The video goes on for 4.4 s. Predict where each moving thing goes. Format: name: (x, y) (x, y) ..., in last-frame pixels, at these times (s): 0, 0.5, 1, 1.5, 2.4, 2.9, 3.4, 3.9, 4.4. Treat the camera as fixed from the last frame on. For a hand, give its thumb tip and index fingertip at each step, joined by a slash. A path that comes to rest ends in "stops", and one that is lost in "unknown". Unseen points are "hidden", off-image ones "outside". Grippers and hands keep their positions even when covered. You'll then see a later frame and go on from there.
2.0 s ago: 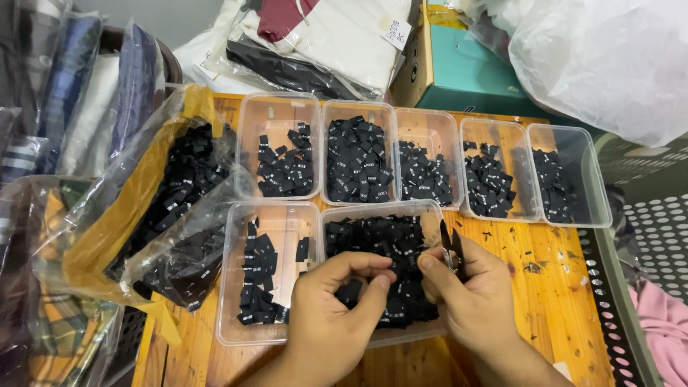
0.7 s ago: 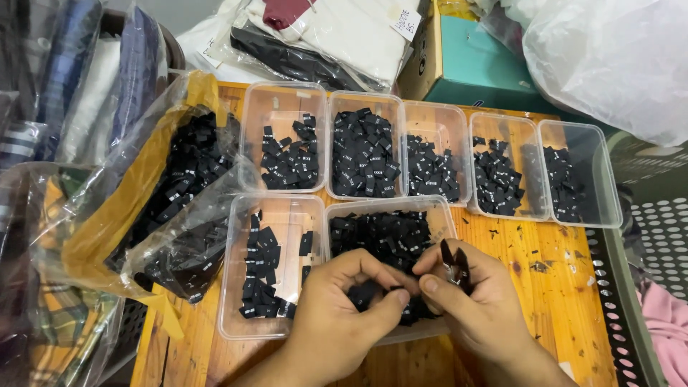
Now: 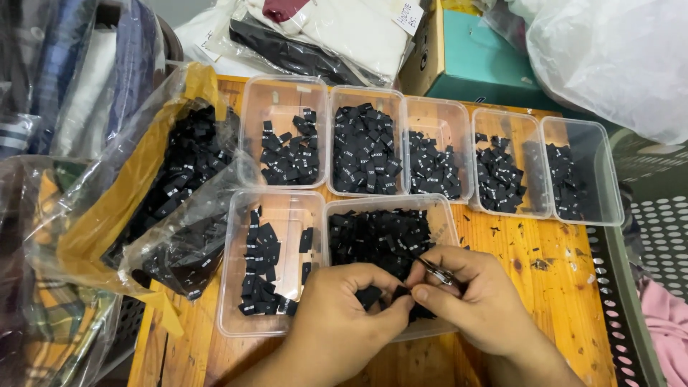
black thread snips: (442, 276) (439, 275) (426, 264) (436, 274) (434, 278) (433, 280) stops
bunch of small black fabric labels: (370, 297) (367, 295) (354, 287) (348, 286) (349, 291) stops
left hand: (412, 298)/(411, 297) (406, 289)/(406, 289) (389, 269)/(405, 259) (391, 267)/(396, 268) (391, 275)/(395, 269) (396, 275)/(397, 272) (395, 276)/(397, 273) stops
right hand: (417, 289)/(411, 284) (414, 278)/(414, 282) (435, 272)/(410, 255) (437, 281)/(427, 261) (432, 287)/(423, 264) (430, 291)/(423, 265) (430, 291)/(423, 267) stops

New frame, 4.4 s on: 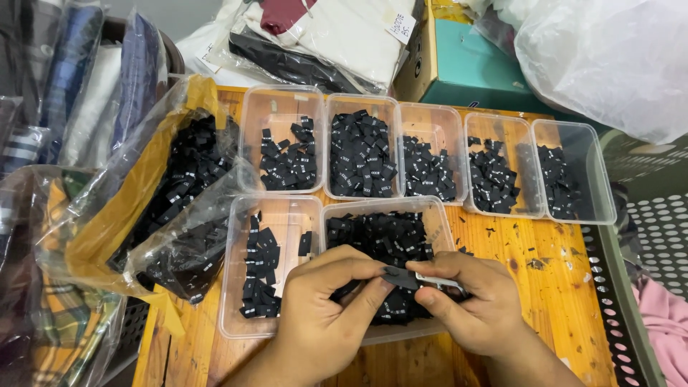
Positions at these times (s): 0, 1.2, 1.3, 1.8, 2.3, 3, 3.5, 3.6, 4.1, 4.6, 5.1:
black thread snips: (425, 282) (424, 283) (424, 283) (424, 283) (435, 254) (439, 238) (413, 171) (421, 178) (385, 282) (413, 273) (437, 250)
bunch of small black fabric labels: (345, 291) (346, 293) (346, 293) (347, 292) (344, 286) (343, 280) (336, 279) (339, 279) (344, 296) (346, 288) (339, 277)
left hand: (387, 275)/(392, 275) (391, 279)/(396, 279) (390, 279)/(395, 279) (389, 279)/(397, 279) (381, 270)/(394, 259) (378, 270)/(381, 251) (322, 249)/(366, 229) (325, 253)/(370, 230) (334, 262)/(372, 226) (347, 257)/(384, 250) (378, 267)/(381, 262)
right hand: (421, 294)/(413, 266) (417, 299)/(413, 268) (418, 299)/(413, 268) (419, 297)/(414, 267) (442, 262)/(422, 245) (406, 246)/(408, 243) (396, 173)/(393, 151) (404, 183)/(396, 159) (390, 293)/(354, 273) (391, 276)/(382, 260) (412, 275)/(413, 236)

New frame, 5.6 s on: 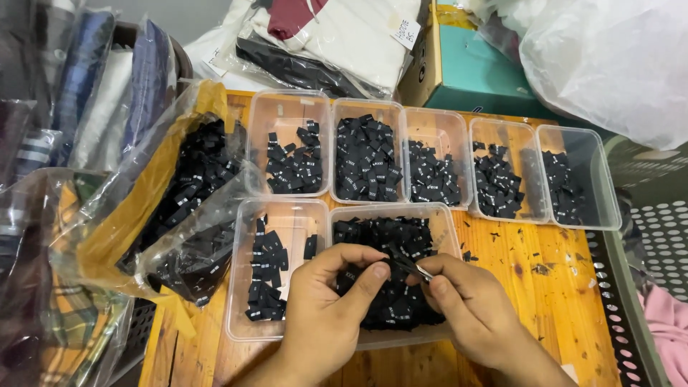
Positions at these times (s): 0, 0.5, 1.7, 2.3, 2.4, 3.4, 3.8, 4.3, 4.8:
right hand: (436, 277)/(412, 282) (420, 292)/(411, 285) (419, 294)/(411, 283) (426, 289)/(413, 283) (424, 290)/(413, 283) (422, 293)/(412, 284) (427, 291)/(413, 286) (422, 296)/(412, 282) (421, 297)/(411, 283)

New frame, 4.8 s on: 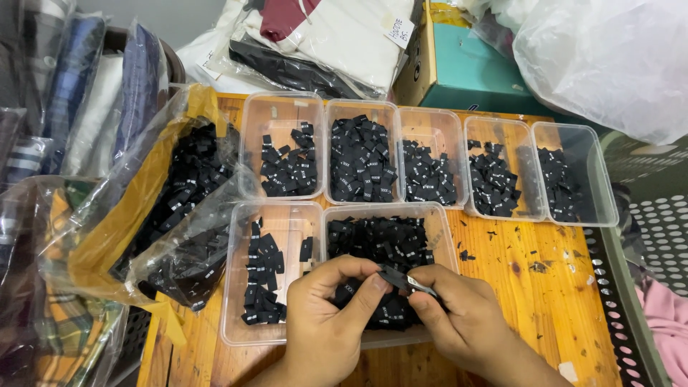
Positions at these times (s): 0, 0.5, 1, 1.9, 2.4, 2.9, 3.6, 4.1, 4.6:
black thread snips: (412, 283) (421, 273) (438, 278) (452, 245) (356, 248) (386, 289) (404, 259) (419, 239) (395, 281)
bunch of small black fabric labels: (344, 292) (343, 292) (359, 305) (336, 296) (275, 299) (301, 299) (317, 287) (327, 289) (328, 288)
left hand: (380, 278)/(381, 272) (380, 274)/(385, 267) (401, 292)/(405, 268) (329, 262)/(351, 253) (225, 281)/(269, 262) (243, 260)/(300, 244) (305, 260)/(328, 260) (362, 271)/(360, 272) (362, 271)/(367, 261)
right hand: (416, 298)/(406, 284) (428, 288)/(413, 275) (414, 285)/(417, 287) (426, 258)/(425, 261) (332, 256)/(327, 266) (353, 316)/(348, 282) (374, 286)/(375, 281) (422, 258)/(392, 249) (401, 297)/(385, 300)

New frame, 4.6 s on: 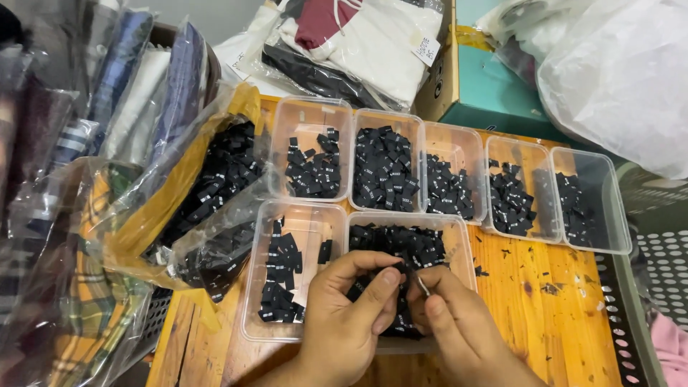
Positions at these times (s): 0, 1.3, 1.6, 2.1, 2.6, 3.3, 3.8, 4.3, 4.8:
black thread snips: (423, 287) (419, 288) (418, 286) (450, 272) (449, 276) (442, 290) (425, 294) stops
bunch of small black fabric labels: (358, 288) (357, 293) (357, 292) (368, 296) (375, 301) (364, 293) (363, 298) (363, 299) (367, 302)
left hand: (393, 274)/(397, 265) (390, 277)/(396, 268) (390, 276)/(396, 270) (411, 283)/(416, 276) (426, 293)/(439, 277) (408, 281)/(406, 286) (402, 281)/(410, 269) (403, 285)/(409, 285) (410, 286)/(415, 287)
right hand: (430, 302)/(410, 305) (424, 303)/(408, 295) (424, 303)/(410, 296) (465, 275)/(428, 288) (433, 296)/(432, 301) (415, 303)/(416, 287) (435, 310)/(415, 303) (430, 314)/(409, 302) (432, 314)/(410, 302)

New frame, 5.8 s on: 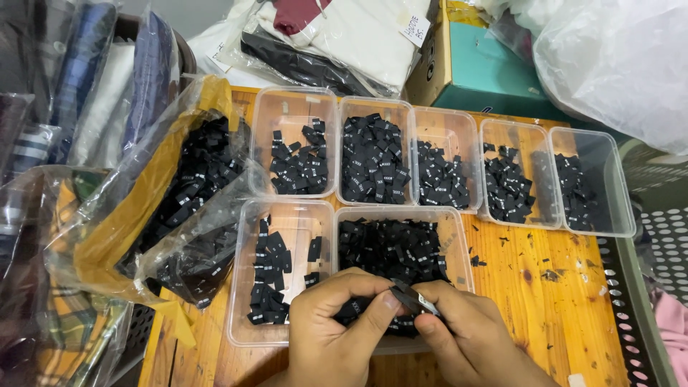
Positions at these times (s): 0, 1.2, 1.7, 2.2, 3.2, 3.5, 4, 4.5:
black thread snips: (419, 301) (421, 303) (421, 303) (421, 302) (464, 278) (459, 279) (478, 234) (462, 265)
bunch of small black fabric labels: (350, 311) (354, 316) (353, 316) (353, 316) (338, 297) (308, 285) (342, 291) (346, 308)
left hand: (396, 292)/(402, 295) (399, 294)/(403, 297) (398, 294)/(405, 297) (399, 293)/(405, 302) (345, 265)/(371, 265) (288, 259)/(316, 262) (386, 283)/(385, 270) (388, 301)/(368, 310)
right hand: (421, 319)/(406, 300) (422, 321)/(403, 301) (423, 322)/(405, 297) (423, 320)/(406, 300) (432, 283)/(433, 292) (428, 277)/(430, 285) (443, 253)/(451, 267) (433, 283)/(418, 259)

